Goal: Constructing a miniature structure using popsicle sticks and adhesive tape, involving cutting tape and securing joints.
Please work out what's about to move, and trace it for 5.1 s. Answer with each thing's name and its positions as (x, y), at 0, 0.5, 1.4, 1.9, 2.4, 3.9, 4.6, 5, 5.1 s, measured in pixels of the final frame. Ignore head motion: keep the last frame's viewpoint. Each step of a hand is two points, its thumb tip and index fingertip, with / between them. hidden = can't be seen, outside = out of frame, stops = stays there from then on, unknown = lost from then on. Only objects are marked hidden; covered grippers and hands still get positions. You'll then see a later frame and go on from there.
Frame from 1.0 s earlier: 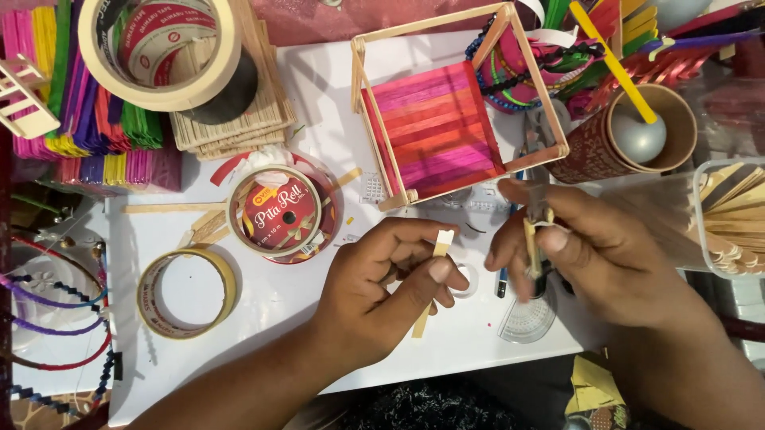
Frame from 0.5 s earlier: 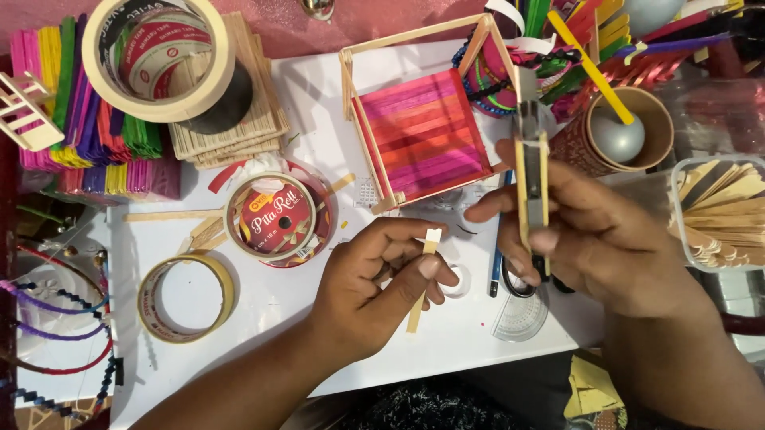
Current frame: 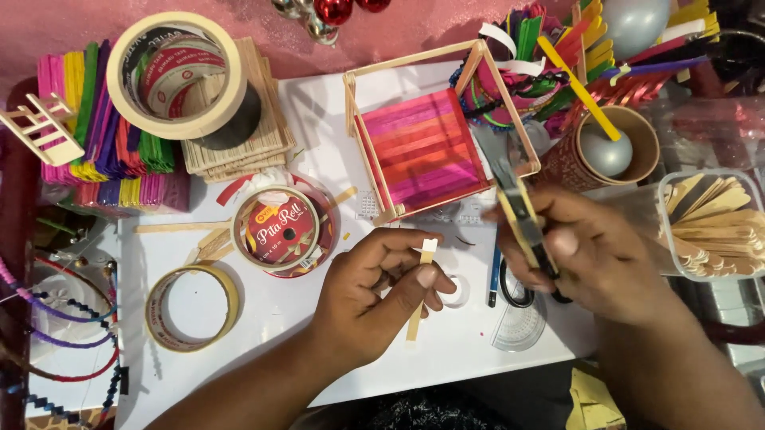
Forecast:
wooden popsicle stick with white tape: (421, 290) (412, 281) (404, 273) (402, 272) (405, 271) (410, 271) (417, 270) stops
yellow and black utility knife: (520, 210) (502, 231) (485, 237) (492, 248) (473, 252) (463, 254) stops
left hand: (430, 274)/(436, 245) (423, 267)/(424, 236) (414, 258)/(411, 228) (413, 260)/(409, 236) (418, 257)/(416, 237) (426, 257)/(422, 232) (428, 261)/(424, 237) stops
right hand: (549, 242)/(496, 228) (502, 260)/(474, 253) (498, 283)/(460, 203) (504, 278)/(474, 227) (484, 268)/(456, 230) (465, 266)/(435, 227) stops

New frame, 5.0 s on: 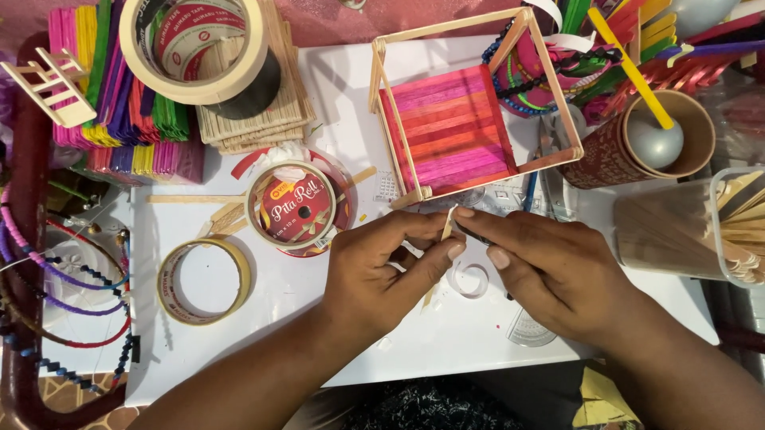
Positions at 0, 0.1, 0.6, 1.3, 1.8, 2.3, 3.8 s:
wooden popsicle stick with white tape: (440, 257) (441, 257) (441, 258) (437, 255) (428, 242) (476, 292) (443, 263)
yellow and black utility knife: (490, 244) (490, 244) (489, 244) (523, 243) (569, 250) (590, 259) (491, 246)
left hand: (453, 248)/(451, 222) (455, 251)/(452, 223) (460, 255)/(454, 221) (449, 249)/(428, 240) (416, 238)/(387, 227) (484, 304)/(488, 270) (460, 254)/(453, 223)
right hand: (497, 256)/(464, 213) (496, 258)/(466, 213) (494, 256)/(467, 213) (532, 242)/(493, 192) (517, 264)/(509, 254) (537, 268)/(538, 261) (496, 261)/(472, 221)

